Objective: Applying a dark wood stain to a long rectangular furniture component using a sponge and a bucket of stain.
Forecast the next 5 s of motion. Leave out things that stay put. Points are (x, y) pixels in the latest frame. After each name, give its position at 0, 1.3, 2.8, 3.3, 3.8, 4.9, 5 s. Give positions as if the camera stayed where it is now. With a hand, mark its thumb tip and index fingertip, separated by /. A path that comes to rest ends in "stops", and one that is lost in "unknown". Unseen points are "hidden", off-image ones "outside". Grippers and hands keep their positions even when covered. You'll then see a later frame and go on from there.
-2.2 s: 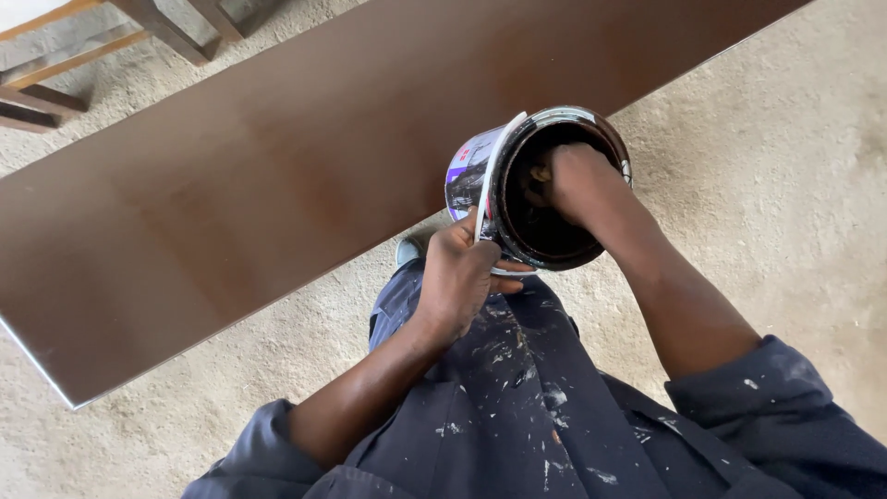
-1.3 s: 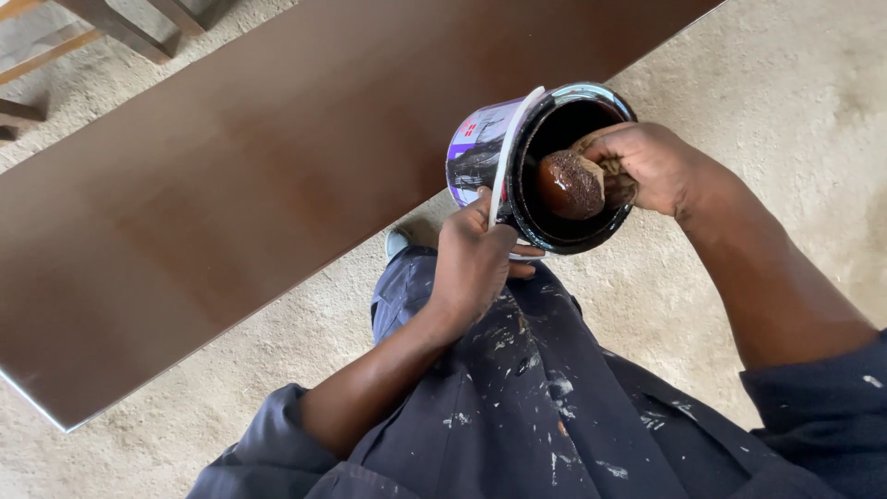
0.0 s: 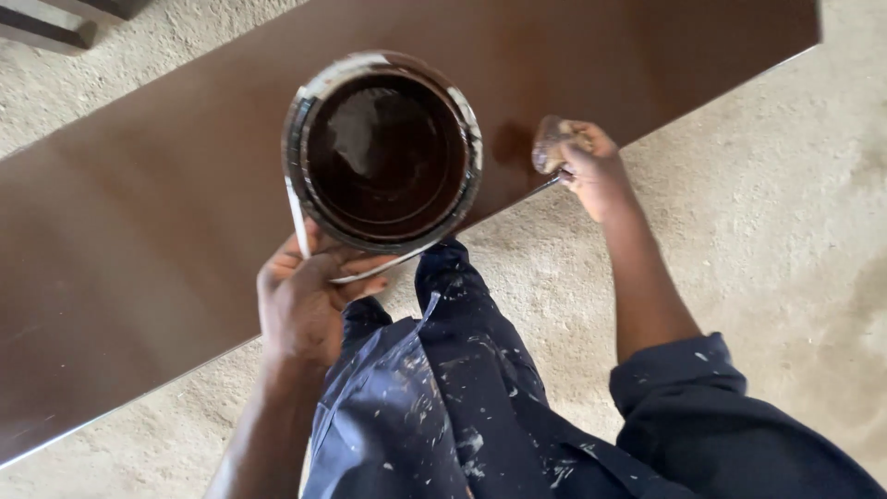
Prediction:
open can of dark stain with white handle: (384, 155) (359, 111) (396, 84) (411, 3) (454, 6) outside outside
stain-soaked sponge: (556, 144) (676, 74) (655, 83) (369, 211) (663, 67) (546, 105) (637, 64)
left hand: (344, 270)/(347, 221) (335, 222)/(330, 211) (356, 173)/(345, 166) (354, 106)/(366, 97) (407, 100)/(416, 94) (352, 97)/(358, 90) (346, 108)/(356, 93)
right hand: (558, 146)/(563, 129) (668, 80)/(668, 64) (669, 75)/(671, 70) (375, 224)/(369, 217) (663, 84)/(678, 59) (552, 126)/(560, 97) (636, 81)/(646, 58)

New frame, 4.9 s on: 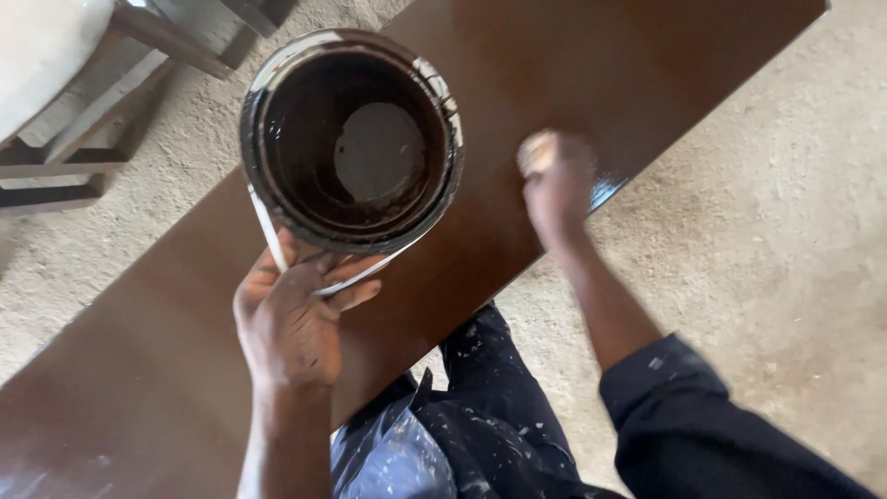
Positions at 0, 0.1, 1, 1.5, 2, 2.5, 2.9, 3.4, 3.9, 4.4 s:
open can of dark stain with white handle: (352, 144) (345, 149) (172, 341) (248, 450) outside outside outside outside (469, 407) (437, 240)
stain-soaked sponge: (538, 154) (624, 87) (302, 396) (468, 398) (419, 456) (453, 435) outside outside (525, 372) (642, 145)
left hand: (327, 259)/(333, 247) (325, 269)/(333, 248) (163, 472)/(181, 433) outside/(240, 498) outside outside outside outside (429, 486)/(435, 410) (413, 349)/(418, 317)
right hand: (549, 173)/(549, 143) (628, 104)/(632, 79) (308, 387)/(319, 369) (475, 410)/(482, 375) (427, 464)/(426, 442) (466, 446)/(468, 429) (470, 482)/(457, 464) outside/(449, 489) (524, 356)/(507, 345) (664, 163)/(635, 131)

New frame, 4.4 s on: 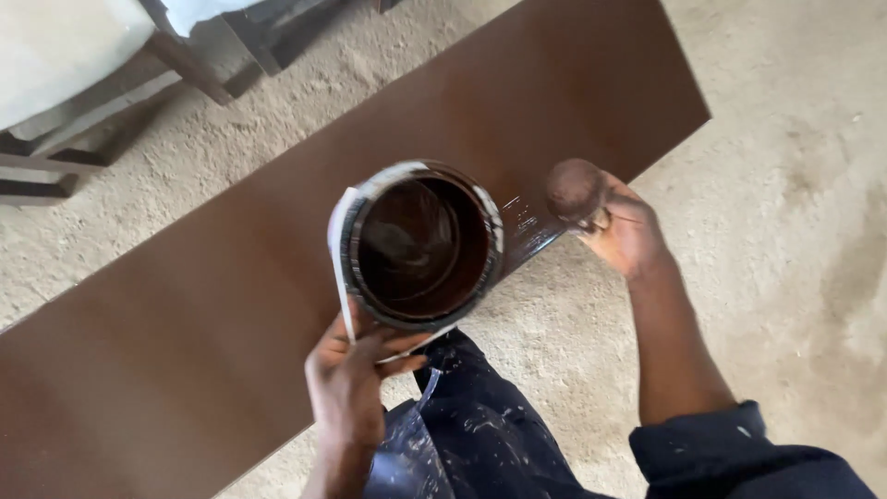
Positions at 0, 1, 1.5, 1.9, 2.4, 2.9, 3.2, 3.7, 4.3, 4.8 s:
open can of dark stain with white handle: (417, 247) (293, 250) (311, 235) (307, 220) (272, 225) (287, 216) (256, 196) (258, 197) (258, 155) (317, 162)
stain-soaked sponge: (577, 193) (457, 180) (555, 139) (494, 189) (420, 233) (519, 160) (315, 324) (559, 121) (381, 225) (619, 58)
left hand: (389, 336)/(395, 311) (275, 342)/(287, 326) (297, 337)/(295, 296) (289, 305)/(295, 292) (254, 312)/(262, 302) (273, 302)/(276, 295) (245, 291)/(246, 269) (249, 286)/(250, 271) (253, 247)/(256, 235) (301, 257)/(303, 243)
right hand: (592, 207)/(572, 182) (452, 196)/(435, 189) (543, 151)/(536, 146) (497, 188)/(498, 182) (431, 251)/(418, 230) (524, 155)/(528, 152) (327, 319)/(320, 318) (565, 116)/(565, 111) (391, 234)/(382, 228) (619, 58)/(623, 50)

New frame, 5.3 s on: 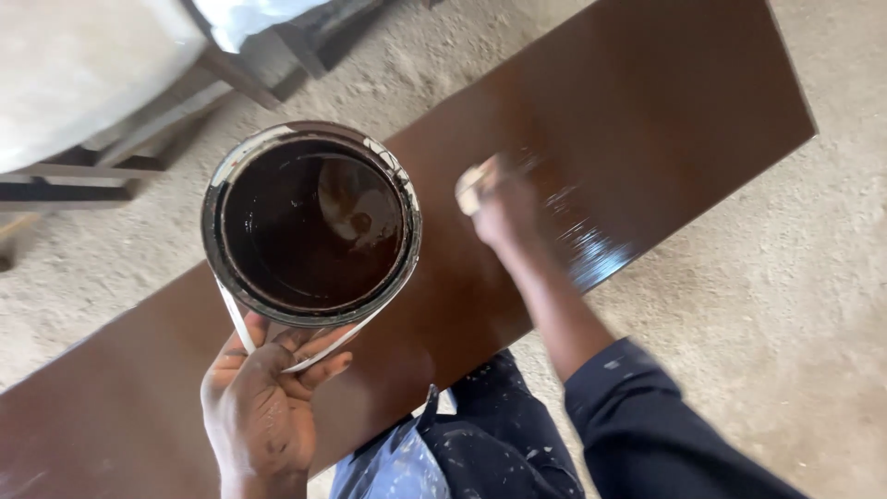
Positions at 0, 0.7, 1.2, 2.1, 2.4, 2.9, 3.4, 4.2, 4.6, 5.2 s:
open can of dark stain with white handle: (312, 226) outside outside outside outside (420, 445) (463, 385) (478, 398) (476, 407) (486, 413)
stain-soaked sponge: (474, 187) (419, 424) outside outside outside (490, 443) (501, 367) (503, 312) (527, 371) (537, 391)
left hand: (297, 336)/(305, 316) outside outside outside outside outside/(397, 454) (432, 477)/(435, 396) (439, 498)/(443, 413) outside/(444, 413) outside/(458, 424)
right hand: (480, 187)/(483, 180) (438, 429)/(433, 410) outside/(353, 491) outside outside/(406, 488) (462, 417)/(455, 386) (503, 351)/(482, 345) (499, 318)/(514, 317) (535, 355)/(519, 347) (523, 365)/(529, 372)

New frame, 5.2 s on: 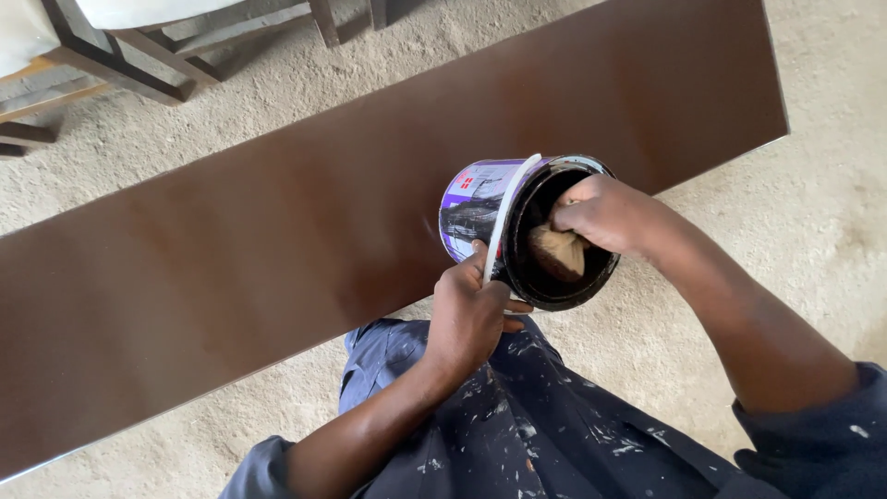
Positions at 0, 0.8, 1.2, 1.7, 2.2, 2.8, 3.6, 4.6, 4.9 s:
open can of dark stain with white handle: (529, 230) (539, 235) (489, 216) (421, 138) (406, 134) (388, 136) (371, 103) (410, 44) (437, 71)
stain-soaked sponge: (557, 249) (552, 257) (635, 141) (519, 122) (547, 105) (686, 54) (528, 128) (479, 133) (660, 41)
left hand: (499, 288)/(501, 250) (504, 287)/(505, 249) (450, 277)/(461, 243) (396, 214)/(404, 192) (379, 202)/(388, 187) (378, 210)/(378, 196) (353, 176)/(344, 176) (389, 125)/(398, 116) (408, 144)/(412, 135)
right hand: (551, 227)/(553, 236) (562, 231)/(546, 234) (643, 150)/(631, 126) (531, 120)/(518, 113) (541, 109)/(537, 104) (686, 52)/(689, 44) (535, 142)/(522, 127) (484, 142)/(475, 147) (654, 50)/(652, 53)

